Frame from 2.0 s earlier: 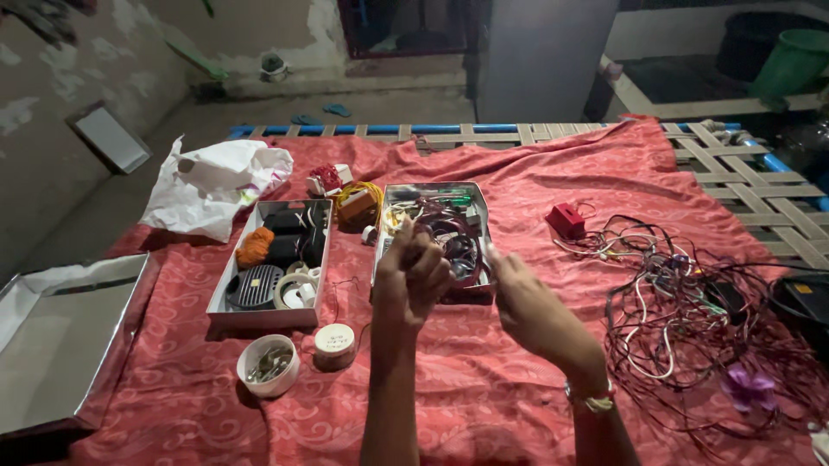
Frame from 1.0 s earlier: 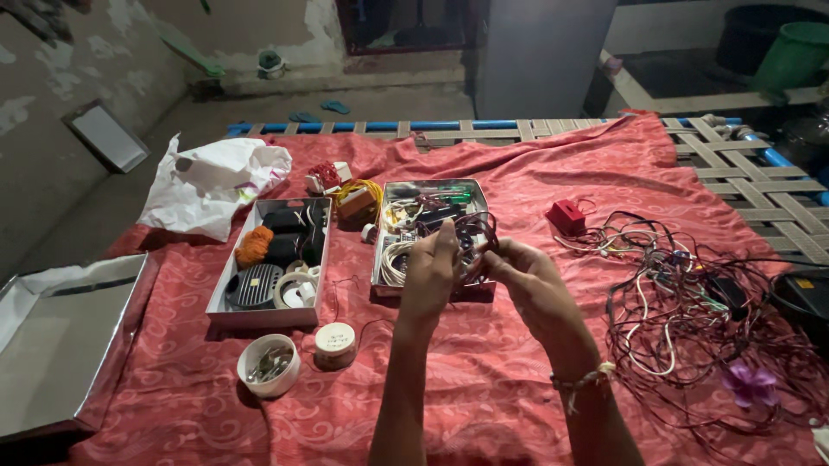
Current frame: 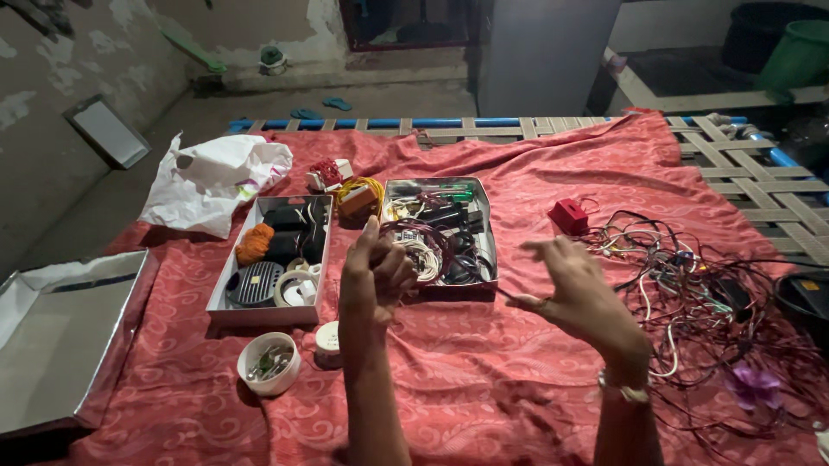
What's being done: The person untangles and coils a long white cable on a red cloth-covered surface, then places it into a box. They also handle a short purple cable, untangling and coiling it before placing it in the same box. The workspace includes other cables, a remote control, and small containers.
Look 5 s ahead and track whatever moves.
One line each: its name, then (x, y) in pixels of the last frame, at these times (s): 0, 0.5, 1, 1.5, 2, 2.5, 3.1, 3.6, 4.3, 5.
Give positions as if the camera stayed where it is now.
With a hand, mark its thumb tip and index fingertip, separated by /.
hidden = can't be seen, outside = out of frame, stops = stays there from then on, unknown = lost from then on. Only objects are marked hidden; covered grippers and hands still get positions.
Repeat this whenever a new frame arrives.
short dark purple cable: (421, 249) (454, 253) (441, 252) (440, 254) (468, 245) (437, 251) (459, 256) (470, 270) (478, 271) (480, 259)
left hand: (373, 219)/(371, 261) (421, 220)/(420, 261) (401, 220)/(410, 257) (394, 222)/(389, 270) (427, 226)/(439, 264) (388, 215)/(396, 251) (465, 267)/(453, 257) (466, 260)/(471, 262) (468, 242)/(467, 256) (470, 238)/(473, 239)
right hand: (510, 299)/(521, 254) (471, 292)/(486, 272) (474, 276)/(479, 282) (477, 269)/(472, 259) (486, 263)/(506, 242) (451, 276)/(468, 252) (471, 279)/(472, 260) (500, 281)/(505, 276) (494, 273)/(484, 244) (493, 270)/(492, 247)

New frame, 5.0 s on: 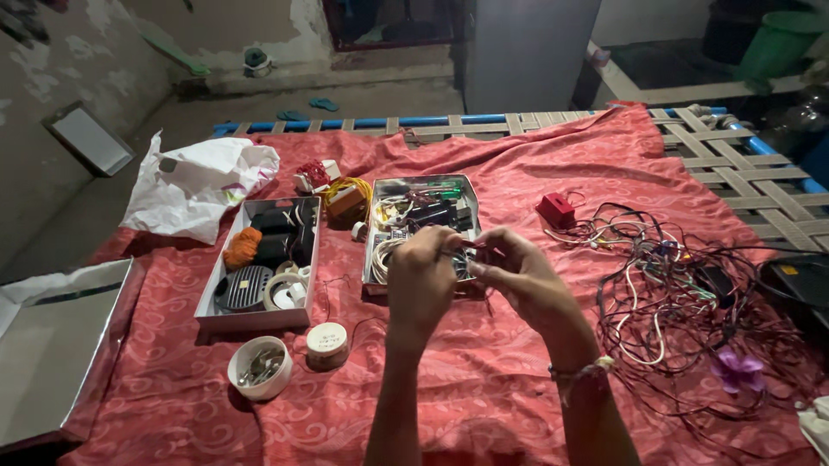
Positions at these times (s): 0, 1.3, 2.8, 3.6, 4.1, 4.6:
short dark purple cable: (464, 259) (464, 251) (424, 238) hidden hidden hidden
left hand: (452, 238)/(456, 239) (448, 227)/(448, 233) (429, 245)/(418, 226) (425, 259)/(421, 247) (427, 260)/(425, 245) (426, 256)/(414, 243)
right hand: (477, 270)/(476, 245) (486, 249)/(481, 232) (505, 259)/(497, 262) (534, 256)/(526, 257) (580, 232)/(586, 230) (589, 210)/(593, 206)

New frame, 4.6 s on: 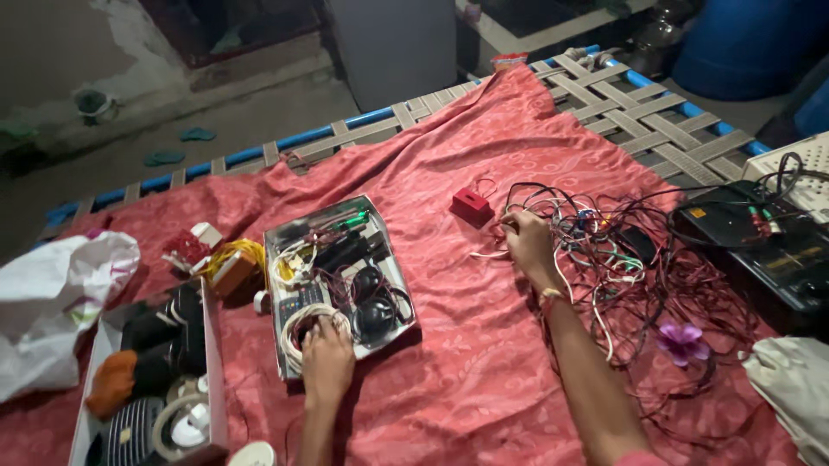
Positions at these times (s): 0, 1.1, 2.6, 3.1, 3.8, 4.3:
short dark purple cable: hidden (338, 356) hidden (315, 329) stops
long white cable: (579, 285) (579, 285) (572, 294) (474, 296) (387, 377) (386, 347)
tangled bunch of dark cables: (628, 278) (628, 278) (628, 278) (628, 278) (634, 303) (643, 320)
left hand: (342, 330)/(325, 317) (300, 323)/(332, 341) (388, 297)/(349, 279) (417, 318)/(422, 303) outside/(78, 427) (181, 370)/(220, 359)
right hand: (500, 226)/(502, 220) (439, 315)/(434, 299) (493, 264)/(496, 259) (382, 353)/(389, 313) (570, 235)/(584, 231) (542, 294)/(535, 274)

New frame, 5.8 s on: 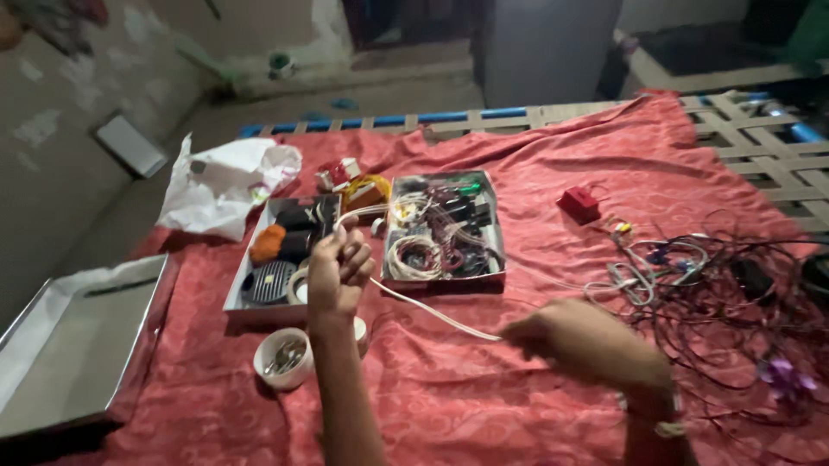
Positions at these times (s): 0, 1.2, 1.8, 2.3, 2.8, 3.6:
long white cable: (408, 300) (481, 264) (471, 220) (469, 212) (464, 246) (473, 242)
left hand: (343, 222)/(359, 217) (439, 249)/(454, 265) (454, 217)/(482, 234) (453, 229)/(477, 234) (465, 235)/(485, 241) (430, 215)/(443, 231)
right hand: (522, 346)/(493, 331) (570, 216)/(568, 224) (468, 268)/(470, 263) (471, 261)/(472, 240) (484, 251)/(484, 256) (500, 251)/(496, 262)

